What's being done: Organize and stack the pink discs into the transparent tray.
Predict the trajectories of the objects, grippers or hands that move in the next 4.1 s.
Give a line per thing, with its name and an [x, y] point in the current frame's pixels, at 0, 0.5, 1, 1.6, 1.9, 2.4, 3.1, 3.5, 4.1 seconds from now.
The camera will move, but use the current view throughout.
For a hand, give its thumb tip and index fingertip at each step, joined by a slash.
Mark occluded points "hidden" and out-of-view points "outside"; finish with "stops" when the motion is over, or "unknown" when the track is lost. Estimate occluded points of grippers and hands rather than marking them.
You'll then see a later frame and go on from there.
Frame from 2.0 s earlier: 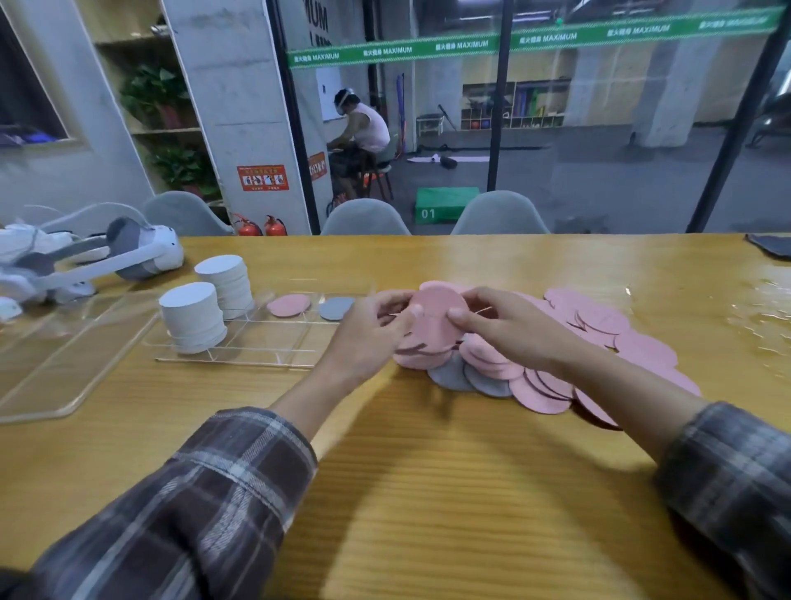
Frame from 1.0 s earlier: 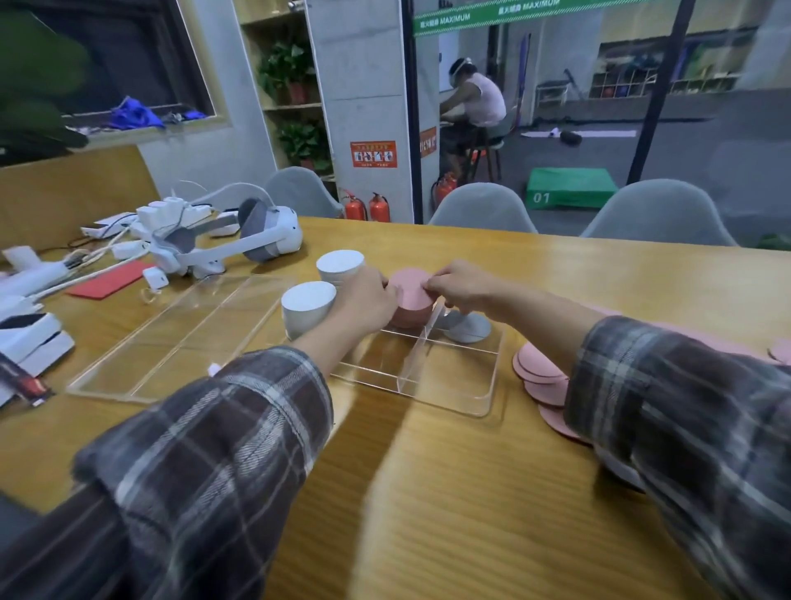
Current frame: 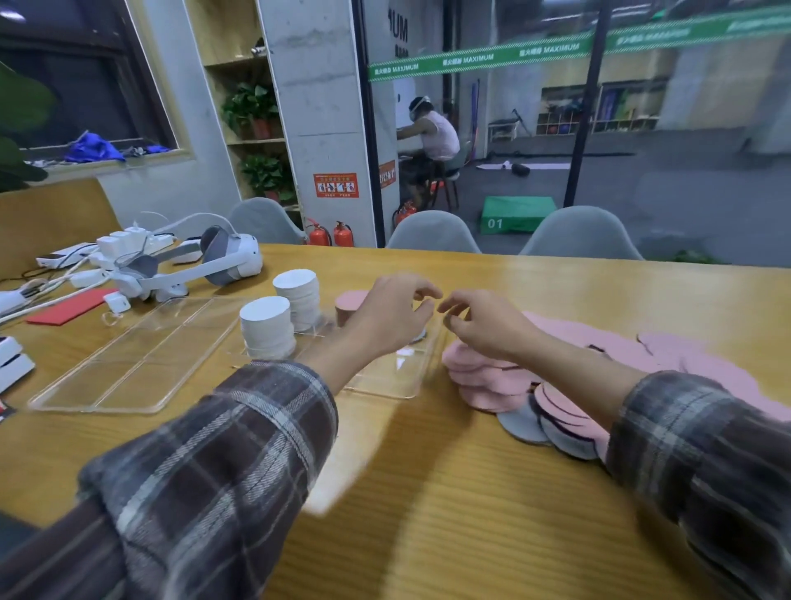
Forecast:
stack of pink discs: hidden hidden hidden [504, 378] [539, 391] [607, 387] [603, 389] [580, 392] [609, 386]
pink disc: hidden hidden hidden hidden hidden [517, 384] [543, 383] [579, 392] hidden
left hand: [428, 299]/[439, 296] [528, 373]/[527, 356] [537, 383]/[560, 371] [522, 391]/[503, 358] [524, 367]/[527, 363] [523, 390]/[511, 360] [530, 362]/[531, 358] [559, 380]/[539, 378] [524, 391]/[519, 363]
right hand: [449, 317]/[439, 311] [586, 409]/[573, 396] [601, 422]/[592, 414] [596, 415]/[586, 391] [589, 406]/[584, 376] [618, 382]/[618, 377] [625, 376]/[605, 379] [611, 384]/[588, 384] [625, 381]/[613, 369]

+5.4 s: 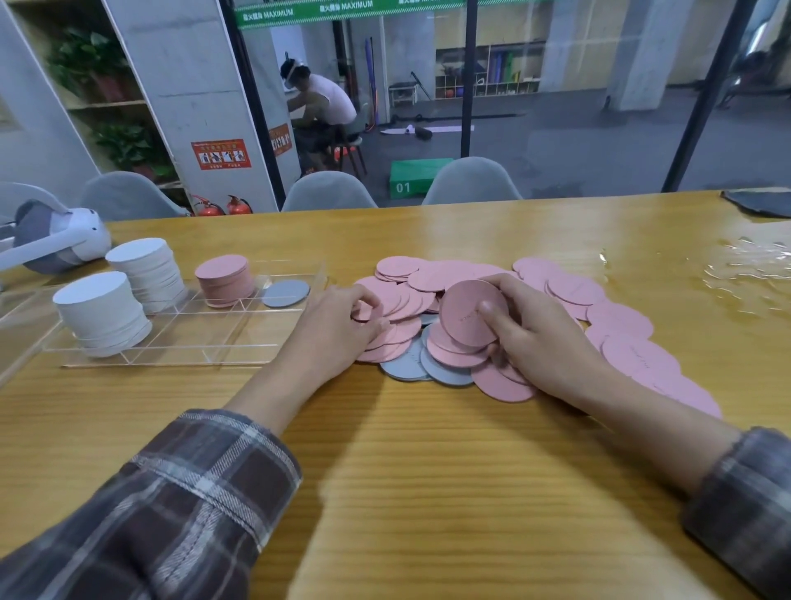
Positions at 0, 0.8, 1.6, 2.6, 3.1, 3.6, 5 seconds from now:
stack of pink discs: [472, 313] [471, 319] [471, 316] [454, 328] [468, 320] stops
pink disc: [368, 332] [426, 331] hidden hidden hidden hidden hidden
pink disc: [398, 329] hidden [402, 334] [450, 330] hidden hidden hidden
left hand: [390, 319]/[380, 306] [414, 305]/[416, 298] [406, 336]/[389, 335] [440, 324]/[429, 304] [411, 336]/[386, 335] [388, 341]/[381, 323] [410, 343]/[392, 337]
right hand: [486, 301]/[471, 297] [485, 304]/[464, 305] [484, 305]/[464, 281] [474, 304]/[444, 296] [478, 310]/[463, 280] [479, 311]/[465, 278] [480, 308]/[467, 275]

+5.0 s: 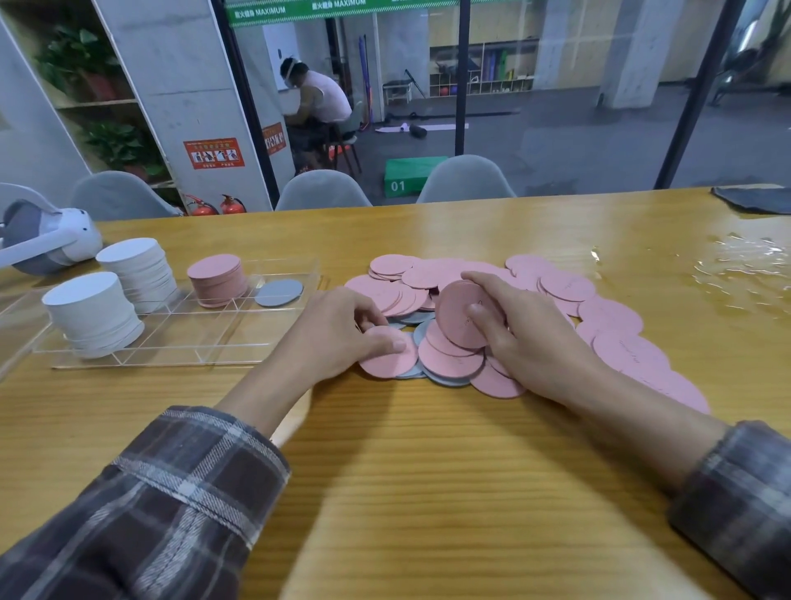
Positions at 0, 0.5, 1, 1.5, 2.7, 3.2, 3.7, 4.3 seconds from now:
stack of pink discs: [466, 313] [457, 321] [462, 317] [507, 311] [495, 304] [496, 314] [480, 318] [497, 309]
pink disc: [387, 351] [433, 330] [461, 318] hidden hidden hidden hidden hidden
pink disc: hidden hidden hidden [449, 364] [451, 356] [439, 353] [470, 327] hidden
left hand: [404, 341]/[386, 334] [423, 311]/[422, 303] [434, 303]/[438, 294] [439, 340]/[438, 319] [447, 343]/[433, 328] [438, 343]/[436, 328] [450, 329]/[434, 327] [458, 361]/[442, 324]
right hand: [472, 305]/[460, 272] [472, 301]/[443, 289] [472, 302]/[456, 273] [521, 303]/[502, 281] [510, 295]/[491, 267] [509, 304]/[489, 275] [508, 298]/[479, 285] [509, 302]/[492, 266]

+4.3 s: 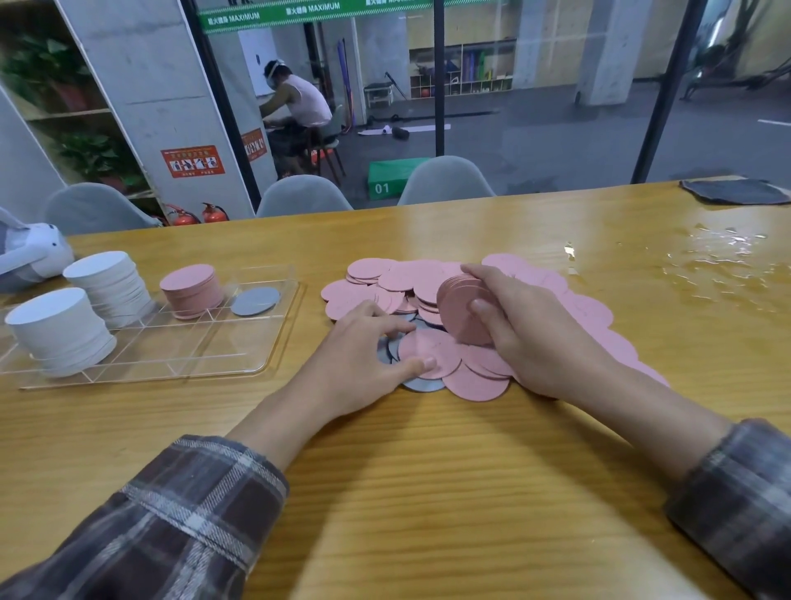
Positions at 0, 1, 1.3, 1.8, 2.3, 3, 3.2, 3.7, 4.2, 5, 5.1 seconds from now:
stack of pink discs: [468, 309] [452, 323] [451, 323] [519, 287] [515, 299] [501, 304] [500, 304] [484, 320] [501, 306] [481, 317] [482, 319]
pink disc: [429, 353] [450, 328] [450, 326] hidden hidden hidden hidden hidden hidden hidden hidden
pink disc: hidden hidden hidden [490, 353] [481, 352] [445, 335] [446, 336] [484, 324] hidden hidden hidden
pink disc: hidden hidden hidden hidden [482, 363] [482, 363] [482, 363] [482, 363] [480, 363] [484, 322] [487, 323]
left hand: [432, 362]/[417, 326] [431, 322]/[413, 322] [432, 313]/[416, 318] [501, 353]/[471, 332] [471, 358]/[461, 335] [426, 338]/[452, 306] [432, 317]/[439, 310] [461, 317]/[449, 320] [483, 372]/[468, 338] [462, 329]/[445, 328] [467, 329]/[445, 329]
right hand: [479, 301]/[463, 267] [458, 314]/[441, 280] [462, 313]/[444, 277] [535, 282]/[517, 246] [527, 295]/[510, 259] [513, 297]/[496, 259] [513, 295]/[496, 258] [496, 306]/[476, 271] [511, 301]/[493, 259] [499, 295]/[478, 272] [493, 307]/[478, 272]

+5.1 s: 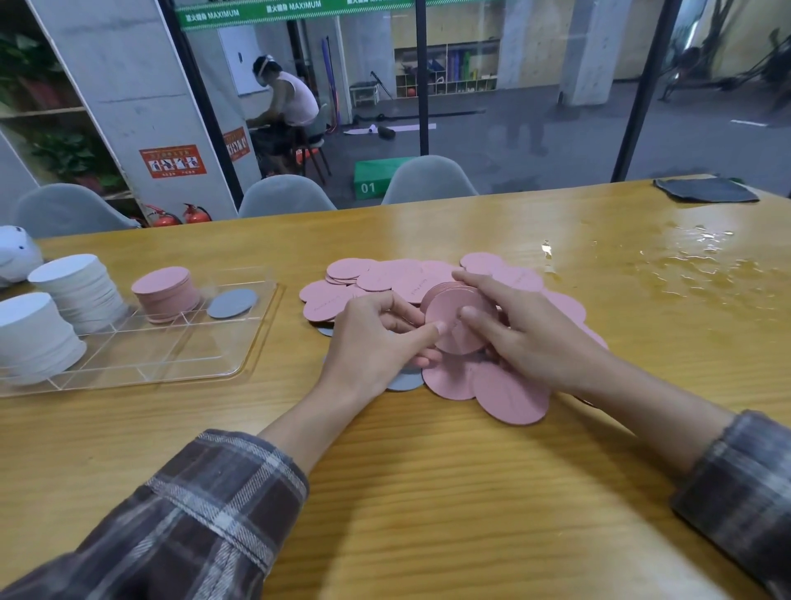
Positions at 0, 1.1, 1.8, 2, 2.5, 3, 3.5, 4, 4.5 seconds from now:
stack of pink discs: [456, 318] [454, 319] [486, 300] [489, 300] [461, 326] [462, 332] [507, 300] [492, 316] [487, 329]
pink disc: [452, 374] [454, 324] hidden hidden hidden hidden hidden hidden hidden
pink disc: [512, 391] [512, 391] [498, 391] [487, 385] [462, 340] [466, 346] hidden hidden hidden
pink disc: hidden hidden [514, 383] [514, 383] [514, 383] [514, 383] [504, 382] [486, 351] [493, 335]
left hand: [441, 328]/[420, 329] [436, 318]/[417, 322] [489, 395]/[475, 368] [469, 382]/[459, 356] [449, 327]/[438, 307] [450, 317]/[441, 305] [497, 387]/[475, 358] [463, 349]/[467, 322] [471, 322]/[462, 299]
right hand: [466, 306]/[452, 272] [474, 295]/[453, 276] [494, 296]/[483, 253] [497, 294]/[485, 254] [479, 305]/[453, 274] [465, 323]/[450, 277] [517, 294]/[504, 253] [504, 314]/[481, 275] [485, 325]/[471, 273]

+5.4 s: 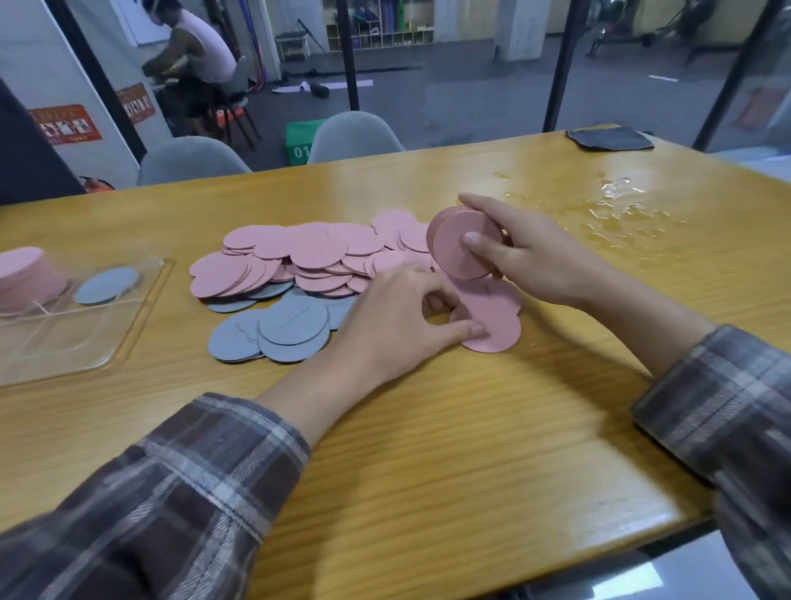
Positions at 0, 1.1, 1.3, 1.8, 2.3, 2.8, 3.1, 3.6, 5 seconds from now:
stack of pink discs: [463, 242] [456, 263] [472, 243] [467, 249] [459, 251] [466, 248] [483, 236] [484, 236] [501, 231]
pink disc: [486, 327] [456, 268] [476, 244] hidden hidden hidden hidden hidden hidden
pink disc: [492, 299] [492, 299] [492, 299] [465, 316] [447, 286] [468, 254] [486, 240] hidden hidden
pink disc: hidden hidden hidden hidden hidden [462, 284] [462, 284] [458, 288] [501, 235]
left hand: [485, 330]/[462, 315] [435, 251]/[421, 254] [463, 303]/[463, 287] [462, 326]/[450, 305] [429, 286]/[423, 268] [439, 263]/[430, 257] [468, 297]/[455, 296] [464, 309]/[449, 281] [461, 286]/[457, 280]
right hand: [469, 235]/[460, 196] [463, 257]/[446, 214] [482, 237]/[468, 200] [476, 243]/[463, 202] [471, 251]/[453, 209] [473, 248]/[466, 198] [487, 235]/[486, 186] [488, 234]/[486, 184] [504, 225]/[508, 179]

